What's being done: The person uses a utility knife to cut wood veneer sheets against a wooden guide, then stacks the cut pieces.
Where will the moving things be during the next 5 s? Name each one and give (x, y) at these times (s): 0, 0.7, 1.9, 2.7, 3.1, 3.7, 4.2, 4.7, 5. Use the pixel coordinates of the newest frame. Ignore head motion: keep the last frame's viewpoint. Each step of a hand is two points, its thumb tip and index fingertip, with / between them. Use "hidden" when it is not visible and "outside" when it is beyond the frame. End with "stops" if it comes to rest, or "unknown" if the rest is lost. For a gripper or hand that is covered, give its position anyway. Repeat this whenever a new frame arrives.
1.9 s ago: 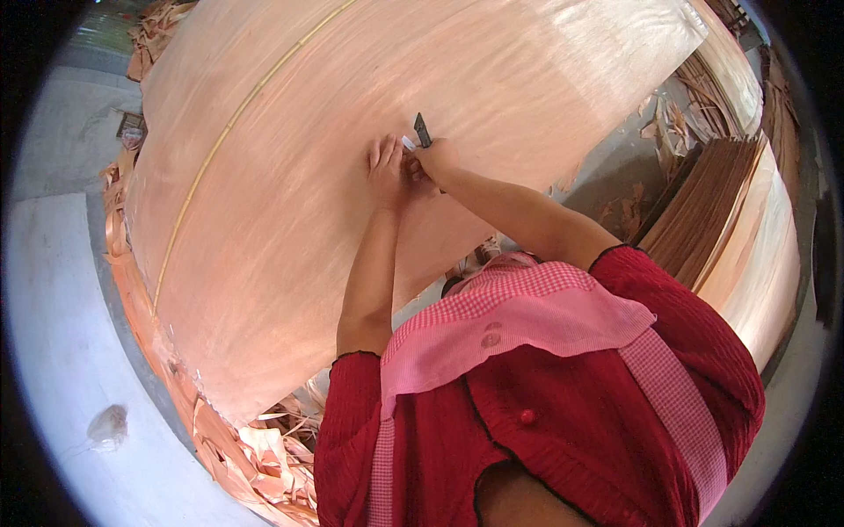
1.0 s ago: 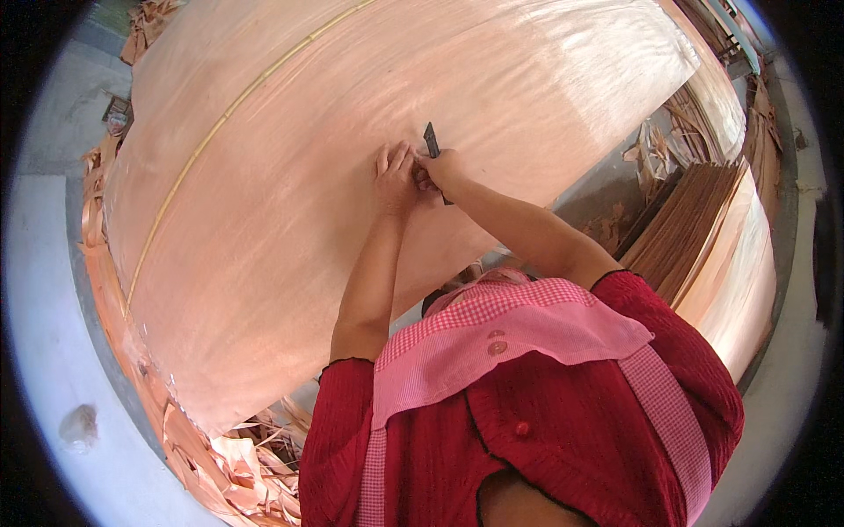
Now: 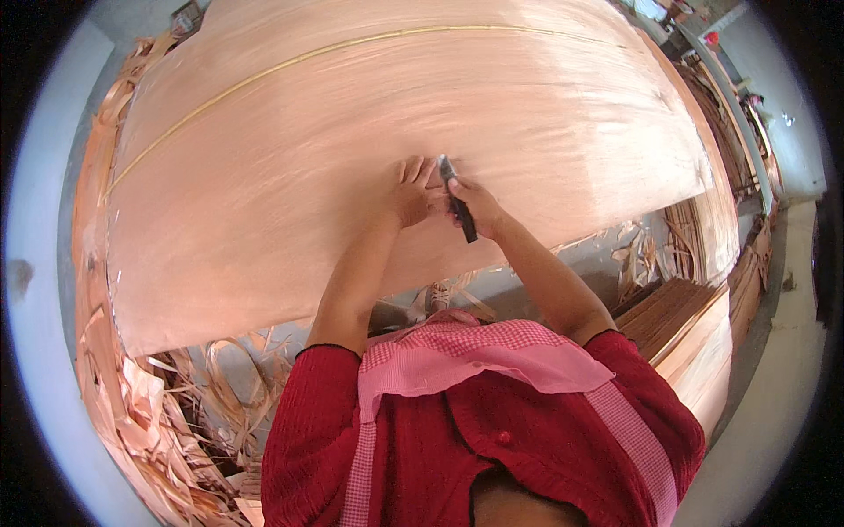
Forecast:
black utility knife: (458, 202) (165, 369) (145, 271) (126, 259) (118, 213) (130, 111) (128, 174) (144, 210) (148, 236)
large wood veneer sheet: (396, 125) (396, 125) (396, 125) (396, 125) (209, 109) (126, 92) (135, 150) (148, 171) (128, 185)
long bamboo stick: (336, 47) (336, 47) (336, 47) (336, 47) (336, 47) (336, 47) (336, 47) (125, 172) (122, 173)
left hand: (433, 203)/(441, 182) (180, 391)/(181, 389) (112, 321)/(115, 321) (128, 109)/(134, 104) (163, 58)/(164, 52) (132, 68)/(134, 67) (121, 184)/(124, 170) (128, 177)/(130, 168) (107, 177)/(105, 169)
right hand: (452, 179)/(447, 191) (156, 369)/(163, 373) (141, 261)/(142, 266) (125, 249)/(132, 249) (119, 205)/(125, 206) (129, 102)/(139, 103) (130, 172)/(130, 176) (139, 207)/(146, 210) (144, 232)/(149, 238)

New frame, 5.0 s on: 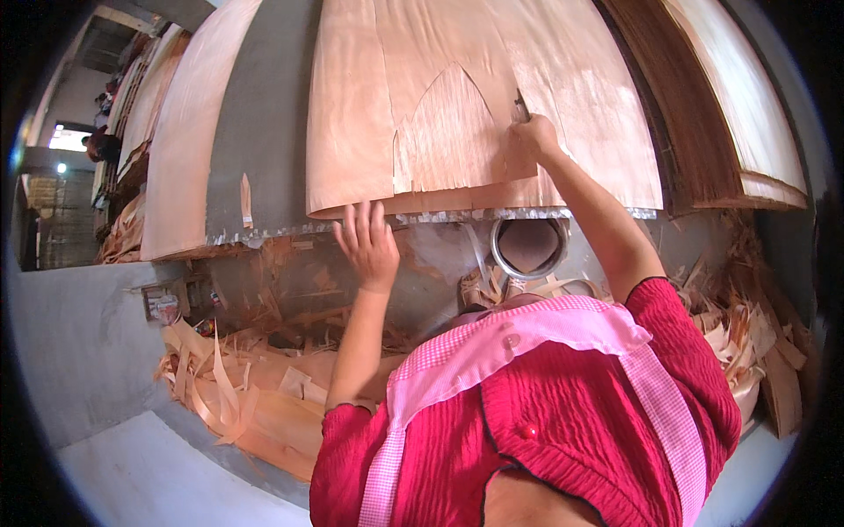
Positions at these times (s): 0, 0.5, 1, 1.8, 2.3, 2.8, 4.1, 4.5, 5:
black utility knife: (524, 109) (576, 75) (519, 152) (483, 170) (482, 171) (598, 154) (583, 133) (447, 151) (532, 145)
large wood veneer sheet: (455, 92) (461, 122) (473, 132) (482, 131) (478, 124) (488, 105) (475, 53) (471, 55) (533, 38)
long bamboo stick: (384, 218) (380, 230) (376, 242) (376, 242) (376, 242) (376, 242) (356, 227) (432, 211) (525, 249)
left hand: (385, 226)/(375, 205) (395, 195)/(404, 176) (462, 198)/(464, 185) (466, 197)/(471, 183) (479, 211)/(471, 186) (490, 143)/(469, 117) (367, 232)/(343, 217) (437, 221)/(398, 184) (426, 57)/(397, 63)
right hand: (514, 126)/(521, 129) (551, 90)/(556, 97) (522, 167)/(515, 164) (490, 186)/(496, 180) (494, 184)/(495, 180) (589, 161)/(594, 158) (584, 145)/(588, 133) (429, 156)/(430, 149) (498, 161)/(507, 167)

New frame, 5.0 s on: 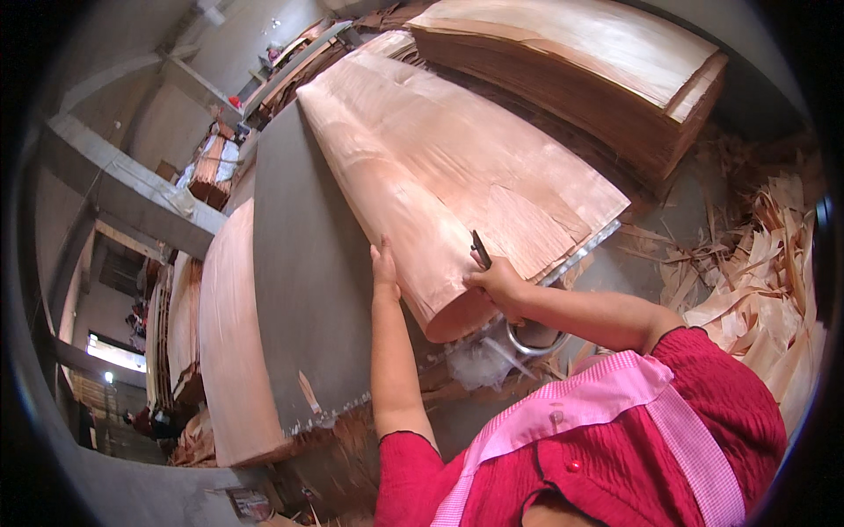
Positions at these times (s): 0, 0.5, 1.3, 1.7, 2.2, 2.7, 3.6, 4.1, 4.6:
black utility knife: (481, 253) (628, 125) (711, 24) (707, 31) (703, 46) (713, 61) (725, 31) (736, 32) (728, 71)
large wood veneer sheet: (442, 178) (553, 90) (648, 9) (643, 19) (647, 14) (651, 18) (662, 11) (661, 11) (654, 22)
long bamboo stick: (514, 324) (666, 175) (730, 45) (727, 54) (724, 64) (721, 71) (729, 34) (728, 22) (728, 83)
left hand: (388, 234)/(375, 246) (537, 81)/(529, 87) (690, 99)/(680, 77) (658, 106)/(648, 95) (656, 84)/(651, 79) (667, 70)/(663, 63) (672, 80)/(667, 73) (688, 85)/(684, 79) (692, 98)/(685, 91)
right hand: (466, 278)/(474, 278) (621, 141)/(626, 146) (710, 28)/(702, 27) (708, 38)/(701, 31) (706, 50)/(701, 45) (711, 64)/(706, 63) (725, 36)/(719, 33) (737, 32)/(733, 26) (725, 66)/(723, 64)

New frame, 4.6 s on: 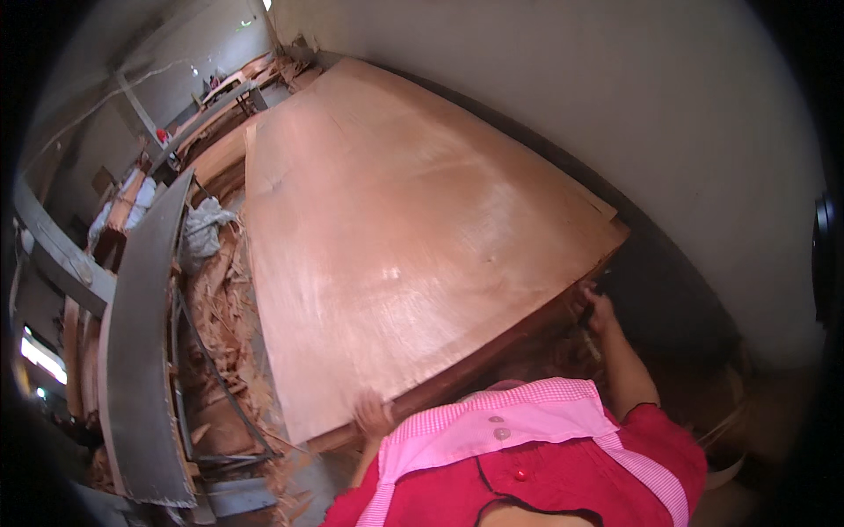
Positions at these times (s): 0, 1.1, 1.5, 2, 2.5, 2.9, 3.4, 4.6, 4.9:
black utility knife: (589, 300) (595, 253) (576, 241) (578, 238) (582, 252) (585, 244) (586, 249) (565, 251) (607, 215)
large wood veneer sheet: (402, 224) (432, 211) (428, 204) (451, 227) (456, 227) (452, 277) (428, 268) (480, 201) (504, 190)
left hand: (387, 404)/(376, 393) (339, 410)/(343, 402) (332, 383)/(341, 380) (340, 389)/(348, 395) (341, 390)/(349, 399) (349, 387)/(357, 384) (360, 383)/(365, 389) (464, 283)/(457, 275) (589, 232)/(587, 216)
right hand: (586, 289)/(586, 284) (589, 257)/(589, 243) (560, 235)/(559, 233) (570, 245)/(569, 243) (570, 249)/(569, 248) (572, 251)/(573, 251) (573, 244)/(575, 242) (566, 253)/(566, 252) (604, 222)/(610, 214)

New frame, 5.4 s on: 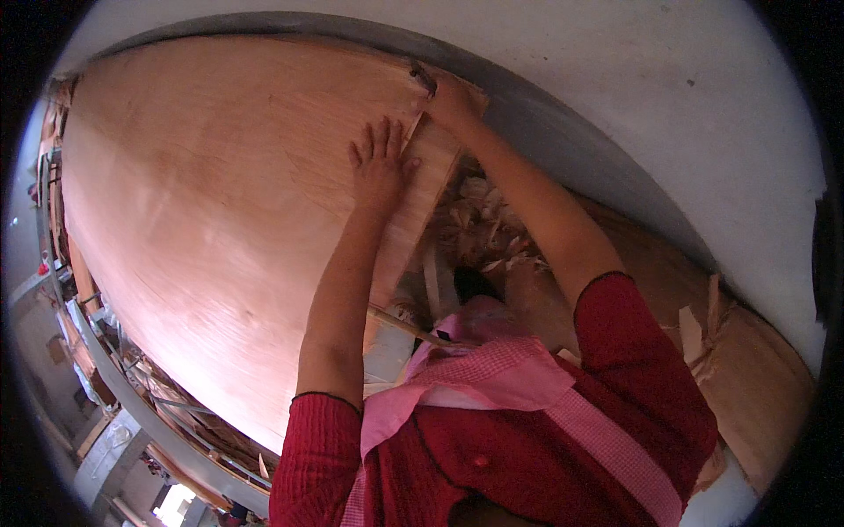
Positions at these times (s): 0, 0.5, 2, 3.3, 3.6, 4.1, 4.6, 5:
black utility knife: (423, 79) (427, 70) (426, 76) (405, 312) (501, 256) (562, 178) (689, 241) (771, 305)
long bamboo stick: (406, 327) (406, 327) (406, 327) (373, 308) (430, 239) (489, 141) (542, 116) (637, 95)
left hand: (415, 156)/(398, 122) (419, 161)/(401, 122) (425, 157)/(406, 121) (344, 316)/(323, 290) (334, 314)/(306, 292) (332, 320)/(307, 297) stops
right hand: (414, 103)/(424, 81) (411, 89)/(421, 88) (415, 98)/(425, 97) (400, 322)/(409, 310) (485, 268)/(497, 250) (557, 190)/(569, 178) (677, 237)/(684, 224) (769, 292)/(773, 282)

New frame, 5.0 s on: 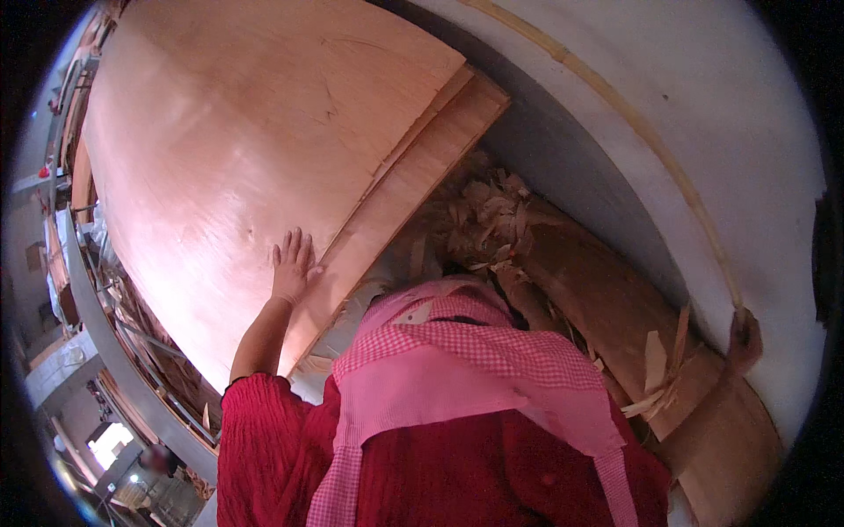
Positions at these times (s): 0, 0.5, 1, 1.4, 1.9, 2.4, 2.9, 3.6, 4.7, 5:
black utility knife: (741, 328) (774, 439) (716, 398) (628, 344) (447, 104) (436, 84) (466, 75) (433, 80) (429, 67) (474, 100)
long bamboo stick: (633, 119) (743, 144) outside (282, 135) (262, 196) stops
left hand: (322, 269)/(307, 237) (342, 208)/(336, 185) outside (228, 62)/(240, 56) (306, 239)/(280, 230) unknown

